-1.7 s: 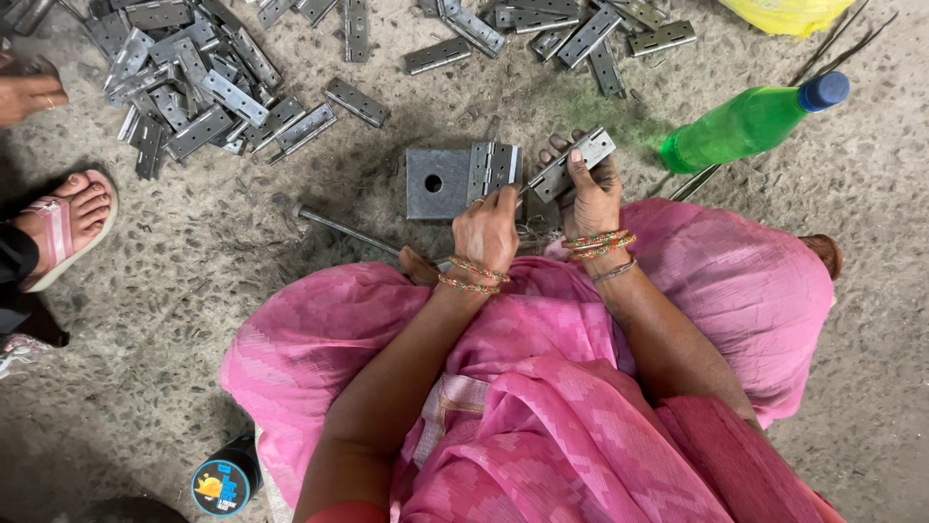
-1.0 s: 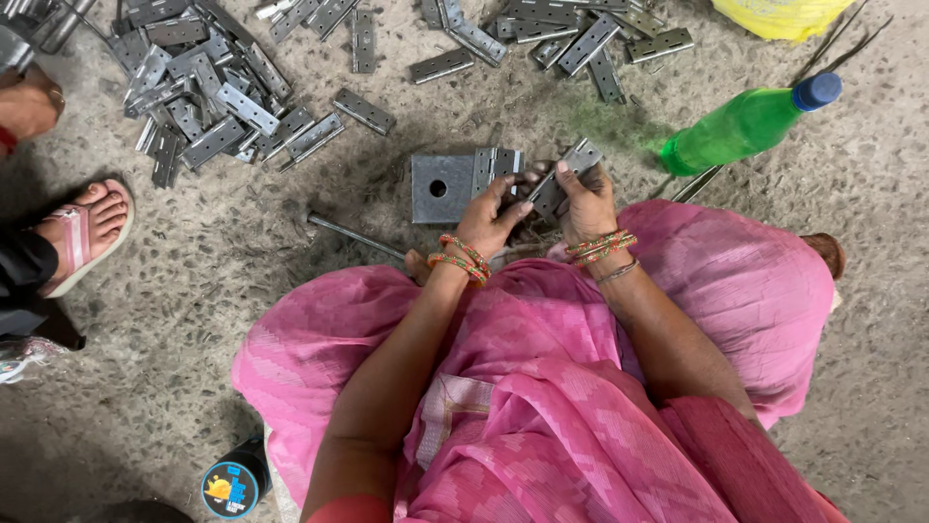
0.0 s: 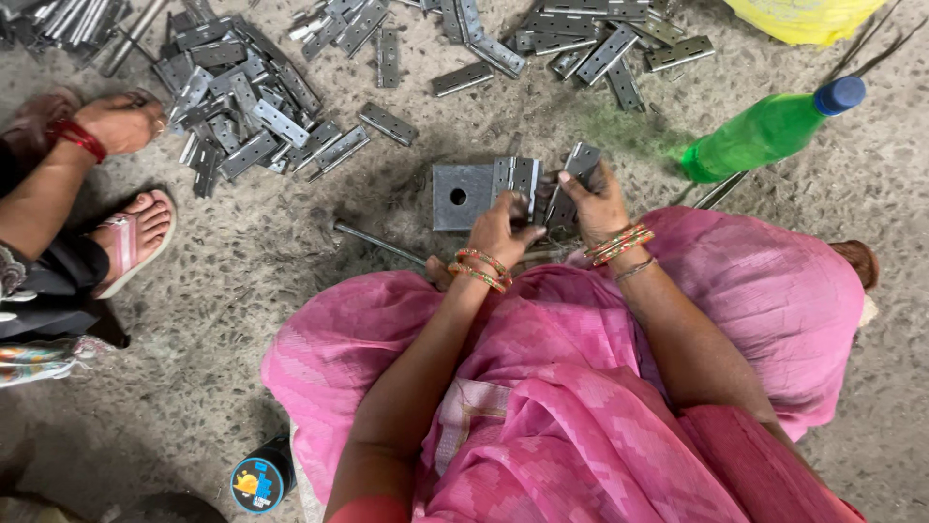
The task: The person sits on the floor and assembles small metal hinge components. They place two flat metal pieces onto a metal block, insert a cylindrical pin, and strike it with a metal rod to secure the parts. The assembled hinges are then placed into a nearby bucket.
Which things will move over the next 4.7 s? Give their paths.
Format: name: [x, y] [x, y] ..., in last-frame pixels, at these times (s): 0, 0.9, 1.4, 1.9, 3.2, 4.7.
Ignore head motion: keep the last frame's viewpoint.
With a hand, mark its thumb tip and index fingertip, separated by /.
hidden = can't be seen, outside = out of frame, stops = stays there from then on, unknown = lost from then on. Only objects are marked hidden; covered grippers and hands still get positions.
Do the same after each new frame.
gray metal hinge: [572, 185] [516, 191] [516, 191] hidden hidden hidden
blue-gray metal hinge: [605, 54] [605, 54] [605, 54] [605, 54] [605, 54] [587, 108]
left hand: [538, 225]/[523, 202] [462, 170]/[456, 164] [456, 169]/[449, 161] [516, 197]/[510, 187] [495, 190]/[489, 186] [505, 172]/[502, 173]
right hand: [563, 175]/[568, 159] [611, 155]/[579, 151] [577, 160]/[553, 161] [524, 190]/[528, 179] [544, 183]/[546, 158] [576, 116]/[577, 118]

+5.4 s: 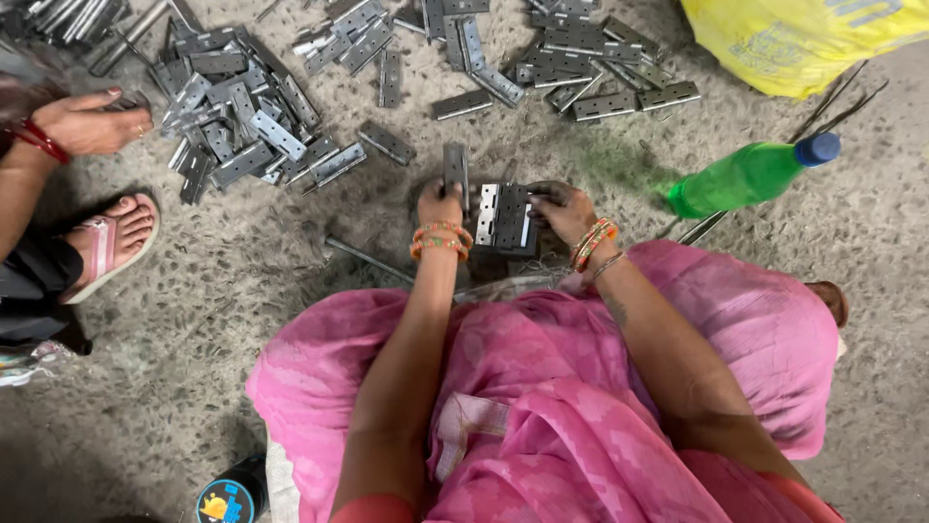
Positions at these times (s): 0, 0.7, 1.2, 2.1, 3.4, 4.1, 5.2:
blue-gray metal hinge: [454, 174] [439, 161] [447, 192] [519, 205] [512, 215] [525, 217] hidden
left hand: [460, 172]/[452, 173] [445, 193]/[434, 177] [446, 203]/[434, 195] [512, 223]/[493, 210] [497, 244]/[475, 203] [503, 243]/[465, 204] [493, 212]/[464, 188]
right hand: [524, 198]/[519, 188] [506, 220]/[498, 198] [504, 229]/[495, 204] [512, 193]/[516, 185] [510, 220]/[520, 189] [509, 223]/[537, 187] [596, 133]/[612, 98]

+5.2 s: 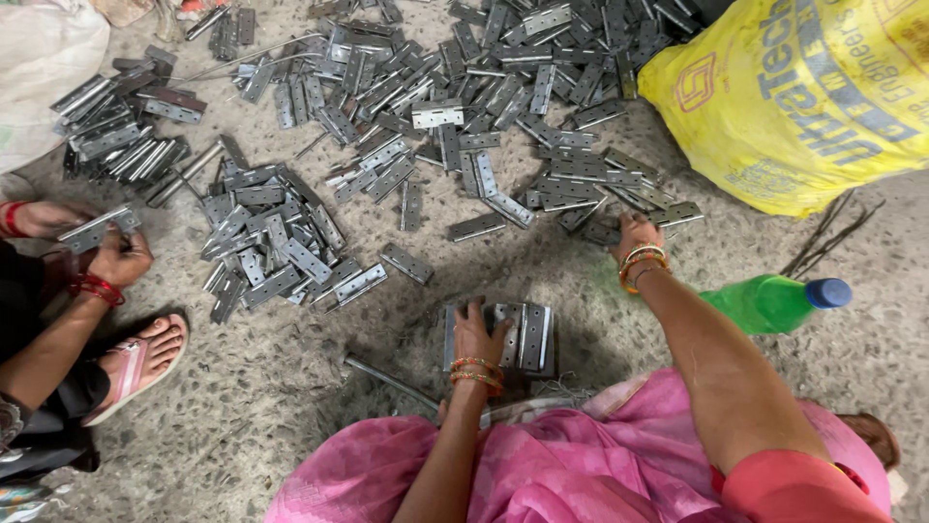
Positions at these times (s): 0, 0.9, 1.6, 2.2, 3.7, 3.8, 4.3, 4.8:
dark gray metal hinge: [610, 235] [575, 294] [461, 303] [463, 296] [547, 332] [547, 331] [549, 331] [600, 302]
left hand: [508, 323]/[479, 299] [513, 318]/[499, 305] [461, 321]/[451, 315] [459, 318]/[446, 310] [531, 352]/[523, 341] [532, 351]/[523, 343] [528, 354]/[524, 348] [485, 329]/[470, 318]
right hand: [604, 246]/[617, 214] [552, 296]/[557, 272] [513, 365]/[504, 322] [511, 367]/[504, 326] [541, 333]/[540, 312] [541, 336]/[540, 314] [544, 339]/[541, 309] [580, 287]/[600, 282]

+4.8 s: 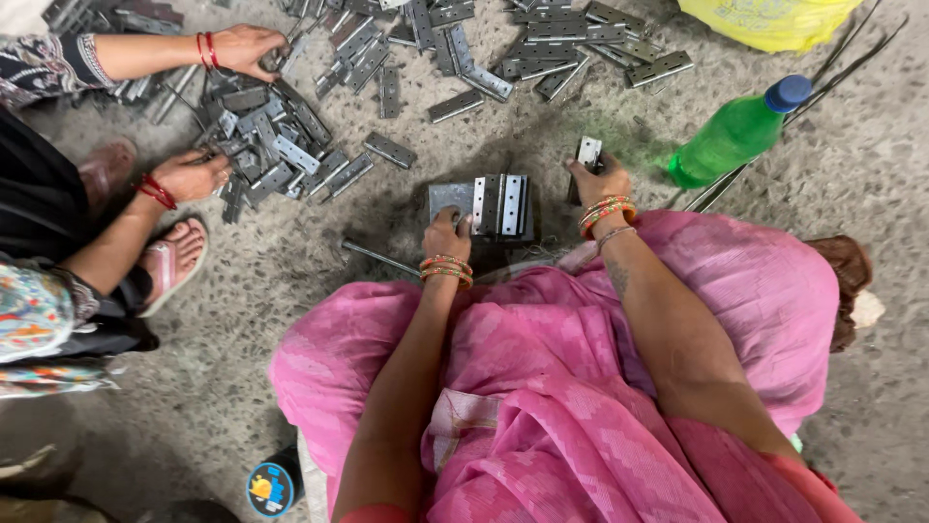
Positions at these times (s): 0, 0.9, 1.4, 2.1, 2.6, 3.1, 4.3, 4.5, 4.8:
long metal rod with bolt head: [383, 259] [383, 259] [383, 259] [383, 259] [381, 260] [396, 238] [499, 202] [440, 189] [391, 241]
stack of metal hinges: [499, 205] [518, 193] [541, 184] [499, 204] [505, 192] stops
left hand: [474, 208]/[459, 200] [518, 221]/[495, 197] [545, 218]/[516, 190] [492, 212]/[486, 182] [385, 242]/[368, 253] [401, 228]/[400, 235] [488, 229]/[484, 212] [444, 212]/[444, 208] [406, 234]/[401, 231]
right hand: [564, 154]/[586, 149] [510, 194]/[533, 191] [521, 195]/[544, 182] [499, 217]/[492, 184] [493, 204]/[493, 175] stops

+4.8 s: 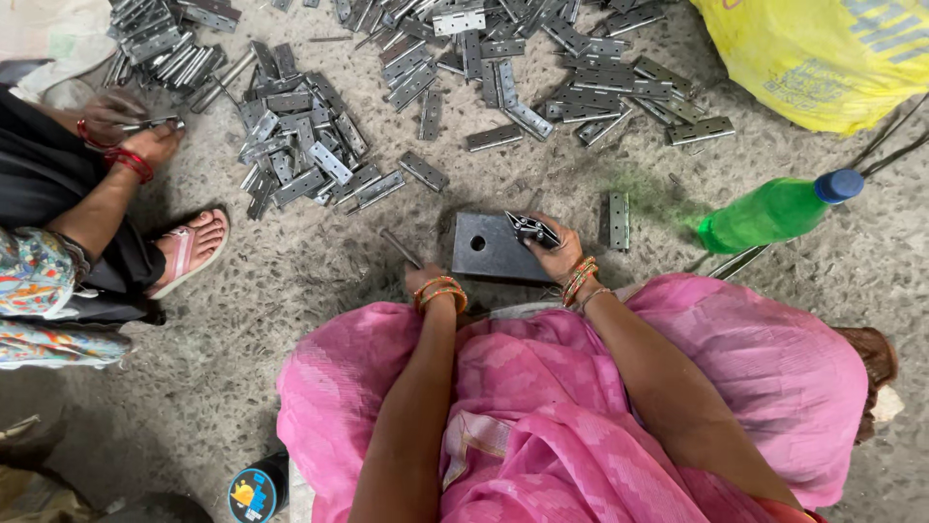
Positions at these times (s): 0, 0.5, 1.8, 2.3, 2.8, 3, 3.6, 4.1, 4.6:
long metal rod with bolt head: [412, 260] [403, 259] [403, 259] [403, 259] [403, 259] [403, 259] [412, 258] [414, 252] [489, 181]
dark gray metal hinge: [617, 221] [617, 221] [617, 221] [617, 221] [617, 221] [617, 221] [618, 222] [541, 193] [523, 215]
stack of metal hinges: [534, 231] [536, 233] [238, 320] outside hidden hidden hidden hidden hidden
left hand: [427, 253]/[421, 249] [535, 237]/[527, 207] [246, 351]/[207, 318] outside [403, 205]/[396, 197] [450, 214]/[439, 212] [431, 264]/[407, 265] [421, 246]/[431, 251] [479, 224]/[473, 210]
right hand: [519, 236]/[522, 208] [524, 239]/[530, 216] [567, 150]/[568, 164] [563, 168]/[564, 170] [628, 201]/[639, 197] [616, 216]/[650, 209] [604, 231]/[641, 219] [538, 215]/[540, 178] [529, 230]/[518, 204]

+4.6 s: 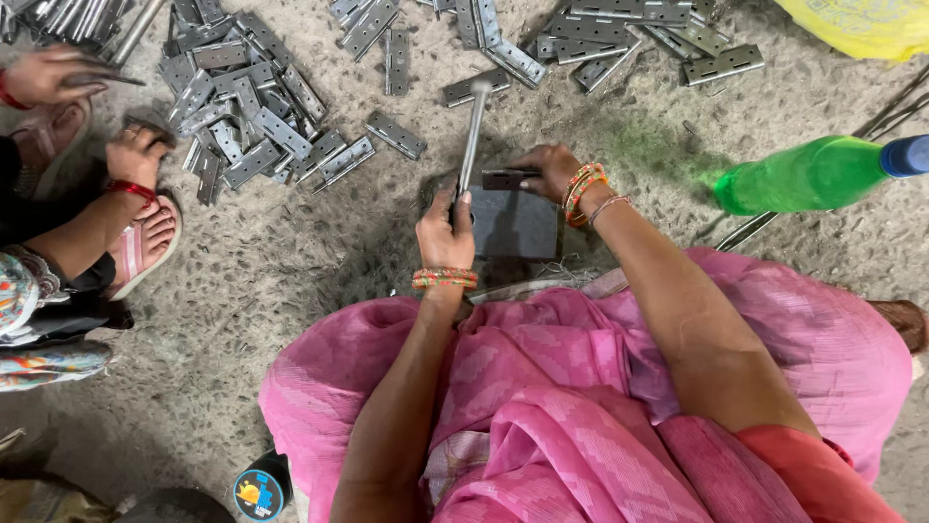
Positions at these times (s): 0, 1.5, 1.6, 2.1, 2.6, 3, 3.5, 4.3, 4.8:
long metal rod with bolt head: [469, 150] [451, 169] [423, 86] [483, 206] [311, 88] [422, 195] [420, 213] [444, 129] [520, 197]
dark gray metal hinge: [512, 179] [474, 156] stops
gray metal hinge: [486, 20] [510, 187] [510, 190] [520, 184] [514, 197] [511, 204] [520, 208] [553, 186] [556, 185]
left hand: [462, 194]/[454, 178] [440, 199]/[436, 183] [417, 168]/[402, 138] [478, 225]/[468, 208] [400, 166]/[350, 130] [435, 215]/[424, 221] [441, 221]/[433, 231] [461, 176]/[457, 177] [497, 224]/[485, 208]
right hand: [519, 189]/[505, 159] [521, 185]/[521, 166] [523, 184]/[519, 166] [526, 185]/[522, 168] [527, 188]/[522, 173] [522, 197]/[518, 179] [540, 206]/[538, 180] [563, 182]/[571, 167] [557, 183]/[560, 166]

